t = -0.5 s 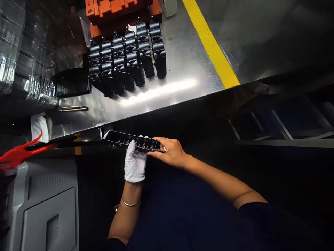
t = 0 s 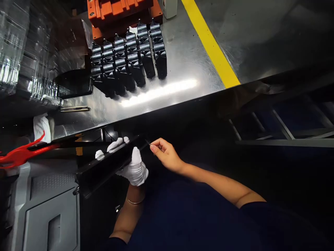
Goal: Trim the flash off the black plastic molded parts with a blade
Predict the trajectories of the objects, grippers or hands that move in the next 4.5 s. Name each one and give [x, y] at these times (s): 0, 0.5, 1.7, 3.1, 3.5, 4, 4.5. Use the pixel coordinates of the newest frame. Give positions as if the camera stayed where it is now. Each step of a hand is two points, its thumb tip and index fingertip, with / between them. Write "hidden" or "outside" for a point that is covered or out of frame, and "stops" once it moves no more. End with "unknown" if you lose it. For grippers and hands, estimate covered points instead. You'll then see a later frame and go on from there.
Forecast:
black plastic molded part: [110, 166] [105, 159] hidden [148, 172] [148, 176] [148, 183] [152, 169]
silver utility knife: [150, 144] [157, 140] [173, 151] [185, 132] [187, 132] [190, 132] [170, 131]
left hand: [138, 143]/[122, 138] [124, 147]/[106, 141] unknown
right hand: [148, 148]/[150, 150] [156, 142]/[157, 145] [161, 161]/[160, 160] [168, 145]/[169, 143] [172, 146]/[172, 144] [178, 149]/[178, 145] [165, 131]/[165, 136]

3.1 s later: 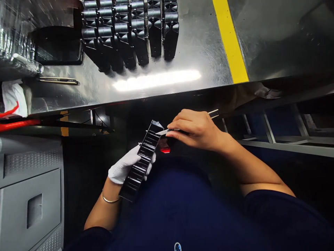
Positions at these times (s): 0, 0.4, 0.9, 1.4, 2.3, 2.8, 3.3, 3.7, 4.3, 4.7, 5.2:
black plastic molded part: [142, 160] [142, 163] [142, 170] [148, 157] [148, 138] [152, 142] [150, 141] [147, 141] [156, 156] [122, 132] [124, 132]
silver utility knife: [188, 123] [190, 123] [193, 123] [171, 120] [184, 125] [185, 132] [188, 131] [178, 130] [173, 145] [173, 147] [172, 153]
left hand: [140, 156]/[154, 149] [141, 159]/[155, 149] [143, 167]/[158, 155] [149, 154]/[157, 145] [154, 150]/[137, 131] [157, 158]/[146, 136] [157, 154]/[143, 136] [150, 147]/[141, 135] [150, 156]/[148, 145] [133, 137]/[125, 131] [135, 137]/[128, 130]
right hand: [167, 134]/[168, 132] [172, 135]/[172, 134] [177, 139]/[177, 136] [166, 119]/[164, 124] [162, 140]/[173, 133] [163, 153]/[178, 141] [162, 150]/[179, 142] [172, 131]/[175, 138] [170, 149]/[187, 152] [173, 123]/[162, 131] [170, 135]/[161, 139]

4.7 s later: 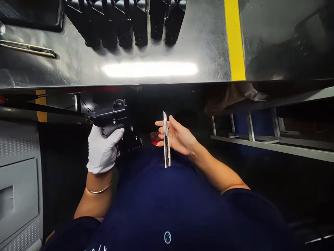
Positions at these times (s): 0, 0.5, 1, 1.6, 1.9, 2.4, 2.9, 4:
black plastic molded part: [112, 120] [115, 121] [123, 124] [136, 136] [137, 135] [139, 138] [147, 148] [139, 145]
silver utility knife: [166, 139] [165, 146] [167, 144] [157, 121] [156, 118] [159, 121] [163, 133] [169, 124]
left hand: [124, 127]/[115, 119] [127, 127]/[119, 118] [130, 129]/[124, 119] [132, 136]/[136, 127] [134, 138]/[137, 129] [136, 139]/[139, 131] [142, 152]/[146, 142] [140, 140]/[143, 137]
right hand: [168, 116]/[157, 122] [164, 127]/[154, 130] [163, 127]/[156, 130] [154, 118]/[153, 128] [154, 117]/[153, 127] [158, 121]/[157, 131] [155, 161]/[167, 146] [152, 150]/[165, 135]

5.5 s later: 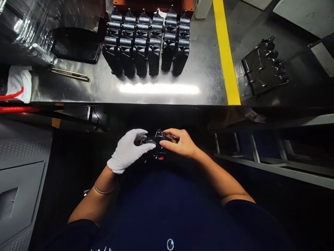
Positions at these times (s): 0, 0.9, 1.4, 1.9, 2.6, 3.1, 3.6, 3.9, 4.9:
black plastic molded part: [156, 144] [146, 140] [142, 139] [145, 141] [144, 140] [137, 141] [145, 146] [145, 145] [148, 143]
silver utility knife: [173, 139] [172, 148] [172, 153] [166, 137] [168, 138] [168, 154] [170, 159] [172, 154] [177, 144]
left hand: [149, 144]/[143, 133] [142, 136]/[148, 130] [140, 137]/[144, 129] [142, 137]/[148, 130] [141, 138]/[145, 133] [142, 156]/[147, 138] [146, 153]/[151, 141] [147, 148]/[151, 142] [148, 142]/[150, 136]
right hand: [161, 144]/[162, 138] [165, 133]/[161, 133] [163, 140]/[161, 147] [164, 135]/[165, 137] [165, 137]/[165, 139] [167, 162]/[168, 159] [164, 180]/[177, 165] [164, 170]/[175, 159] [167, 154]/[174, 149]

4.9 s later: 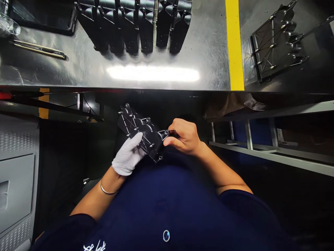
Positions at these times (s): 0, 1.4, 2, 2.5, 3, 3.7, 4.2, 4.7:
black plastic molded part: [142, 133] [148, 152] [135, 124] [130, 127] [136, 127] [137, 130] stops
silver utility knife: [173, 133] [186, 128] [177, 129] [171, 133] [176, 127] [161, 141] [162, 137] [164, 133]
left hand: [142, 132]/[145, 126] [149, 137]/[159, 146] [137, 131]/[135, 127] [140, 132]/[139, 129] [136, 128]/[138, 121] [142, 137]/[141, 125] [141, 132]/[137, 133] [141, 131]/[139, 132]
right hand: [162, 144]/[170, 139] [173, 145]/[167, 123] [164, 131]/[166, 119] [159, 136]/[159, 135] [163, 123]/[170, 130] [152, 156]/[168, 147] [153, 145]/[167, 142] [155, 141]/[166, 140]

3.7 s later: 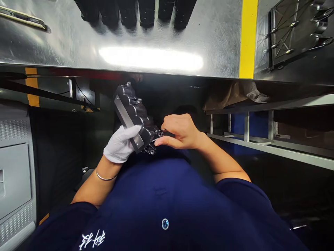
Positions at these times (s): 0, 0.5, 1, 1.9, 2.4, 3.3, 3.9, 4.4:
black plastic molded part: [136, 119] [135, 120] [137, 121] [136, 120] [143, 125] [148, 133] [139, 121] [129, 116]
silver utility knife: [162, 131] [163, 127] [165, 123] [169, 121] [170, 110] [185, 117] [173, 116] [163, 115]
left hand: [141, 126]/[140, 114] [141, 121]/[136, 122] [141, 120]/[138, 121] [138, 121]/[142, 114] [135, 120]/[141, 113] [141, 126]/[149, 122] [130, 116]/[136, 108] [128, 122]/[128, 107]
right hand: [153, 147]/[168, 137] [153, 135]/[168, 133] [156, 131]/[167, 130] [156, 126]/[164, 129] [173, 112]/[163, 117] [168, 126]/[177, 129] [173, 123]/[167, 134] [162, 119]/[155, 122]

